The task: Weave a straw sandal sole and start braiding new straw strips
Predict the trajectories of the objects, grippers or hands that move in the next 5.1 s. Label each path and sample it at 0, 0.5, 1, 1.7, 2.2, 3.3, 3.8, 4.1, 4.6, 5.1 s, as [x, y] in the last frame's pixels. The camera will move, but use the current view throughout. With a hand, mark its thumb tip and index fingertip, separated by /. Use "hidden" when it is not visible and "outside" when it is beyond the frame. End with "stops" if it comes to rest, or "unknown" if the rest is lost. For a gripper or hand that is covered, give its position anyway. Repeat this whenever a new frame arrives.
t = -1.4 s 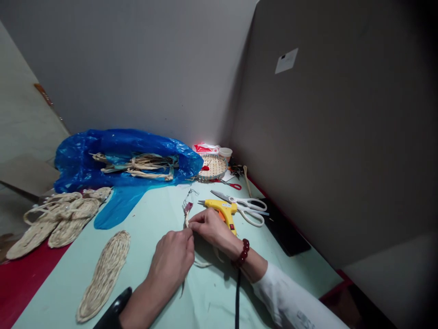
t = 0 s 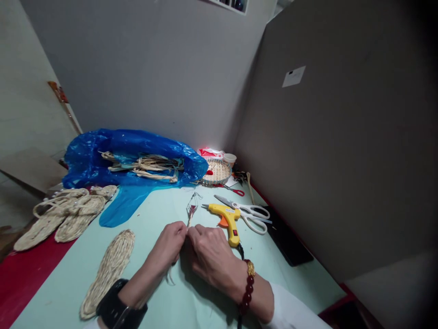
braided straw strips: [188, 227] [185, 236] [187, 236] [189, 240] [191, 235] [188, 236] [186, 238] [186, 237] [184, 242] [186, 243]
left hand: [195, 230]/[192, 228] [194, 226]/[193, 228] [193, 225]/[193, 233] [190, 235]/[186, 248] [194, 242]/[186, 261] [194, 231]/[191, 242] [196, 239]/[193, 245] unknown
right hand: [194, 249]/[190, 243] [186, 237]/[190, 234] [191, 230]/[191, 231] [194, 231]/[192, 245] [191, 234]/[193, 241] [194, 254]/[191, 256] [190, 264]/[184, 261] [187, 269]/[182, 267] [188, 234]/[192, 250] [190, 234]/[192, 249]

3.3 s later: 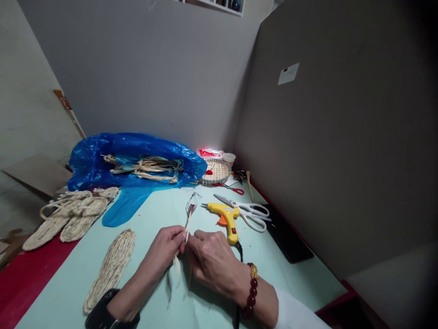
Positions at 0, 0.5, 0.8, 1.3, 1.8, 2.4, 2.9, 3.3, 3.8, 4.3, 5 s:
right hand: [192, 252]/[190, 254] [189, 262]/[184, 259] [186, 267]/[181, 265] [187, 232]/[190, 249] [189, 233]/[191, 247] [190, 234]/[198, 247] [187, 235]/[190, 246] [185, 236]/[187, 253] [195, 239]/[193, 255] [197, 241]/[196, 255] [190, 267]/[186, 267]

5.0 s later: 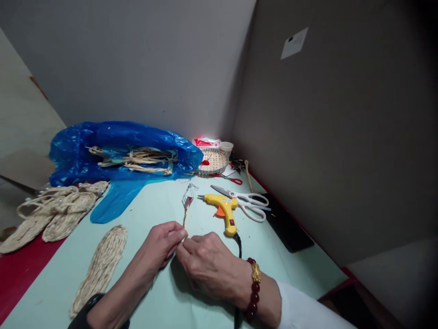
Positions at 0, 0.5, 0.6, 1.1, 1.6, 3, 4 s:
braided straw strips: [185, 224] [182, 231] [184, 232] [187, 223] [186, 231] [182, 233] [187, 228]
left hand: [189, 229]/[184, 240] [190, 231]/[186, 240] [190, 233]/[186, 242] [189, 243]/[191, 257] [186, 228]/[184, 239] [191, 233]/[181, 244] [193, 249]/[188, 269]
right hand: [186, 263]/[182, 262] [186, 231]/[183, 235] [187, 230]/[187, 238] [192, 233]/[189, 240] [189, 234]/[185, 244] [184, 236]/[186, 237] [192, 238]/[190, 244]

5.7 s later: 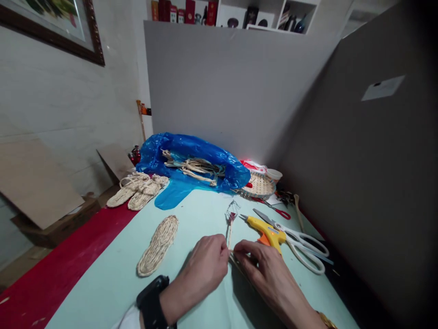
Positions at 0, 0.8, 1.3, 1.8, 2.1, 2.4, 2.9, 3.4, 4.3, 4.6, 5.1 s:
braided straw strips: [229, 240] [228, 238] [229, 248] [230, 250] [232, 249] [232, 246] [234, 246] [232, 248] [231, 241] stops
left hand: [234, 250]/[228, 254] [230, 248]/[227, 260] [235, 250]/[230, 263] [232, 251]/[226, 267] [233, 251]/[225, 269] [235, 263]/[227, 280] [235, 255]/[227, 273] [240, 253]/[230, 266] [235, 252]/[228, 262] [234, 250]/[230, 258] [232, 256]/[226, 268]
right hand: [238, 252]/[236, 263] [233, 278]/[221, 266] [230, 246]/[230, 255] [232, 251]/[235, 256] [235, 255]/[236, 257] [236, 256]/[236, 257] [234, 249]/[241, 252] [235, 258]/[235, 255] [232, 279]/[221, 279] [238, 247]/[236, 256] [232, 250]/[233, 268]

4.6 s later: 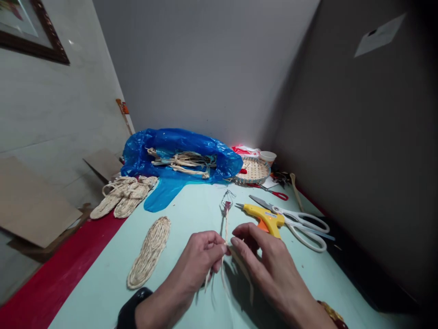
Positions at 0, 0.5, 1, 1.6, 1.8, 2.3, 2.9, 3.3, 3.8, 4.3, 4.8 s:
left hand: [229, 245]/[226, 254] [229, 251]/[223, 266] [231, 271]/[234, 286] [236, 246]/[228, 255] [236, 251]/[228, 256] [231, 254]/[218, 262] [236, 251]/[224, 261] [234, 258]/[227, 267] [231, 259]/[225, 278] [234, 261]/[231, 279] [235, 250]/[228, 263]
right hand: [232, 242]/[233, 251] [227, 245]/[230, 264] [231, 254]/[246, 269] [233, 255]/[228, 262] [234, 260]/[230, 267] [234, 271]/[240, 281] [231, 281]/[228, 275] [228, 254]/[227, 261] [234, 254]/[230, 264] [228, 253]/[232, 259] [230, 258]/[227, 265]

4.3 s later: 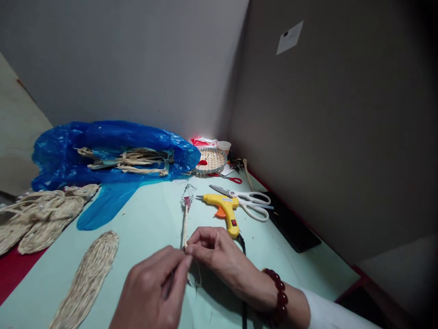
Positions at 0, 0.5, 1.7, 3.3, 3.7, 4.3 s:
left hand: [192, 257]/[190, 277] [192, 246]/[188, 260] [187, 249]/[183, 261] unknown
right hand: [184, 252]/[190, 256] [188, 256]/[185, 265] [187, 275]/[178, 274] [189, 252]/[187, 256] [187, 253]/[190, 256] [194, 258]/[188, 261]

